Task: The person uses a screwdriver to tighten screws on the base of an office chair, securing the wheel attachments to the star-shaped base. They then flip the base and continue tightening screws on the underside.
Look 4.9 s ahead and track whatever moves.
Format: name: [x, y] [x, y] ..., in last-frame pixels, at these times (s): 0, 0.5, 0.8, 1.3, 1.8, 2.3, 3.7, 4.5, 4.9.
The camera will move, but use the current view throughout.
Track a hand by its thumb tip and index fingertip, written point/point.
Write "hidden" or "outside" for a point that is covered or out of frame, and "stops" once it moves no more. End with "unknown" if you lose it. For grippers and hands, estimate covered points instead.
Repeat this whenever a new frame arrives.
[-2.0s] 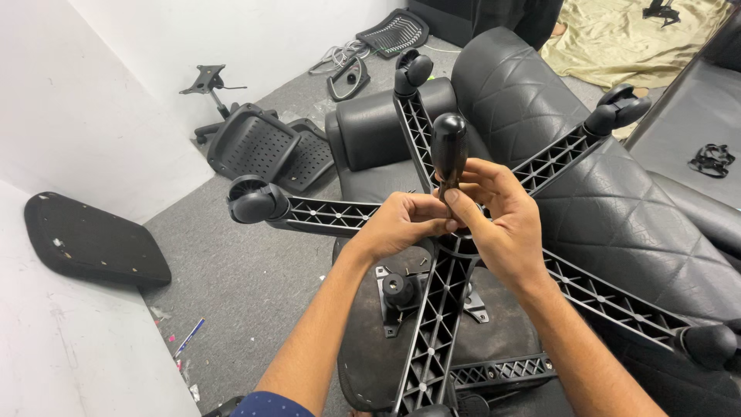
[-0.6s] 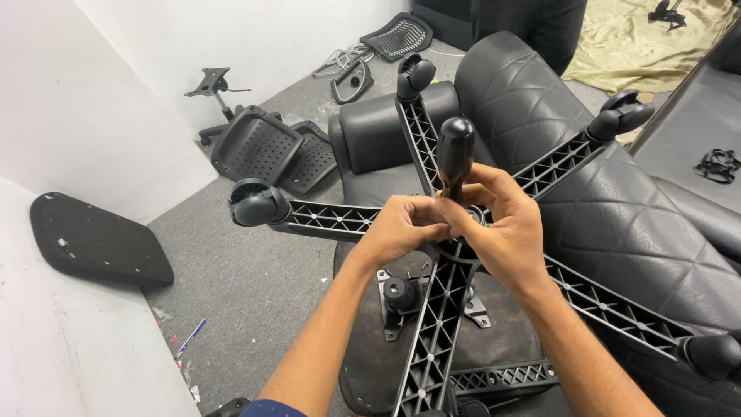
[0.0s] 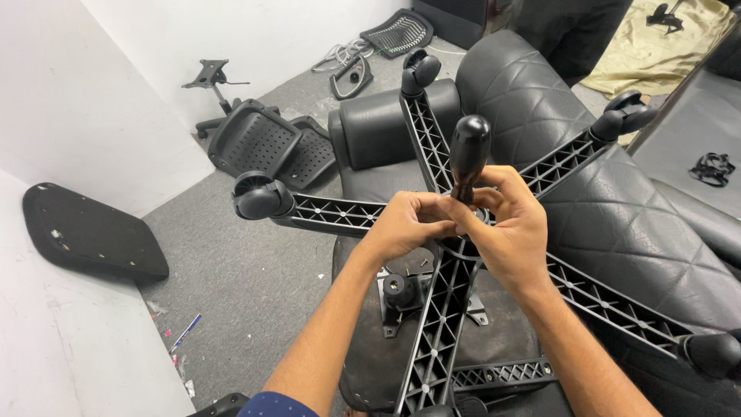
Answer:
black-handled screwdriver: [467, 168] [461, 174] [460, 185] [457, 181] [457, 170] [462, 179] [456, 176] [518, 123] [555, 113]
left hand: [459, 225]/[463, 217] [462, 230]/[467, 219] [458, 233]/[465, 217] [459, 236]/[462, 227] [460, 235]/[464, 224] [459, 239]/[466, 228] [459, 234]/[459, 225] [476, 225]/[469, 202] [511, 202]/[514, 201]
right hand: [449, 205]/[462, 173] [445, 207]/[456, 179] [441, 219]/[450, 183] [445, 208]/[461, 166] [453, 202]/[466, 160] [451, 206]/[466, 164] [446, 214]/[455, 179] [497, 168]/[508, 125] [526, 154]/[543, 111]

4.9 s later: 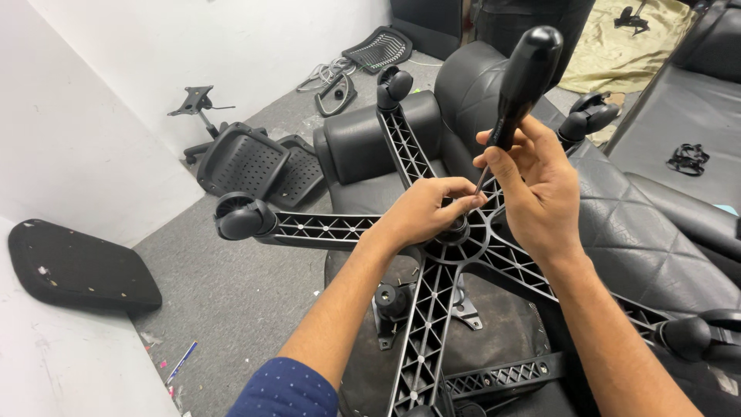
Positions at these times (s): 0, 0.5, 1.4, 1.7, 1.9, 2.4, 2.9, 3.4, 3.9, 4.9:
black-handled screwdriver: [513, 114] [500, 122] [497, 134] [488, 144] [491, 142] [490, 145] [479, 149] [482, 156] [479, 156] [467, 154]
left hand: [483, 200]/[488, 199] [474, 201]/[475, 201] [469, 203]/[475, 196] [473, 203]/[479, 189] [475, 197]/[474, 196] [473, 201]/[479, 198] [470, 207]/[467, 204] [473, 206]/[469, 203] [468, 205]/[467, 201] [469, 204]/[468, 193]
right hand: [490, 154]/[503, 112] [484, 162]/[492, 125] [482, 166]/[485, 135] [474, 171]/[473, 153] [479, 167]/[481, 149] [476, 168]/[487, 146] [464, 176]/[474, 148] [461, 176]/[471, 154] [458, 178]/[467, 155] [459, 180]/[470, 145]

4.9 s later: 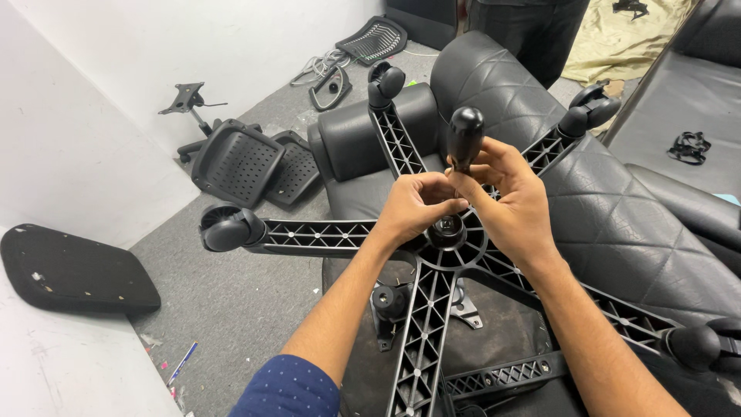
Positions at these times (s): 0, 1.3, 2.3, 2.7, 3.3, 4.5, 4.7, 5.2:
right hand: [454, 181]/[466, 145] [451, 181]/[460, 159] [458, 177]/[469, 143] [456, 178]/[469, 142] [455, 180]/[461, 149] [464, 170]/[470, 141] [453, 178]/[463, 153] [460, 176]/[470, 142]

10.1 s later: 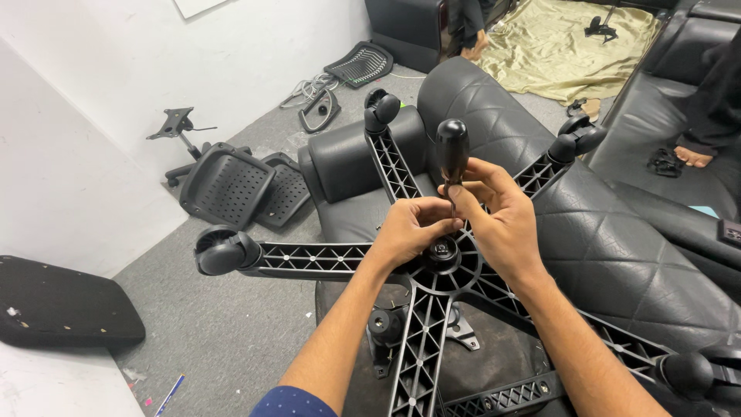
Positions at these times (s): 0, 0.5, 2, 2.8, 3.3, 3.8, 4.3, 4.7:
black-handled screwdriver: [453, 166] [461, 164] [474, 164] [471, 162] [469, 168] stops

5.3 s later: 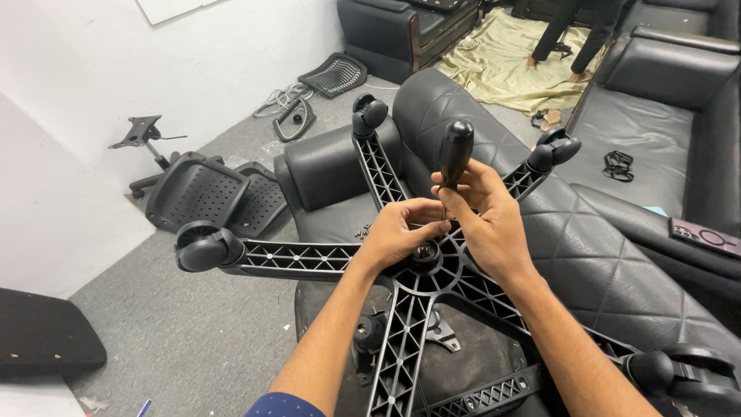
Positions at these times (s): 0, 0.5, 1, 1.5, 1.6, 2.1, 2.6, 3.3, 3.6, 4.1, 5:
black-handled screwdriver: [453, 167] [455, 170] [444, 111] [390, 136] [377, 142] [363, 155] [353, 170] [356, 172] [358, 176] [350, 176] [345, 175]
black five-leg chair base with casters: [425, 262] [425, 262] [425, 262] [425, 262] [425, 262] [426, 251] [426, 250] [424, 250] [426, 246] [429, 243] [433, 245]
left hand: [449, 225]/[451, 212] [445, 223]/[444, 219] [424, 192]/[429, 179] [373, 215]/[381, 212] [366, 220]/[373, 217] [356, 239]/[359, 227] [357, 238]/[358, 230] [355, 234]/[361, 223] [358, 236]/[361, 225] [361, 237]/[356, 230] [357, 237]/[363, 228]
right hand: [445, 195]/[451, 162] [438, 194]/[446, 171] [430, 158]/[428, 144] [375, 177]/[369, 156] [366, 185]/[359, 161] [343, 200]/[345, 169] [340, 200]/[342, 185] [351, 193]/[343, 176] [351, 198]/[353, 183] [346, 198]/[350, 184] [346, 202]/[344, 177]

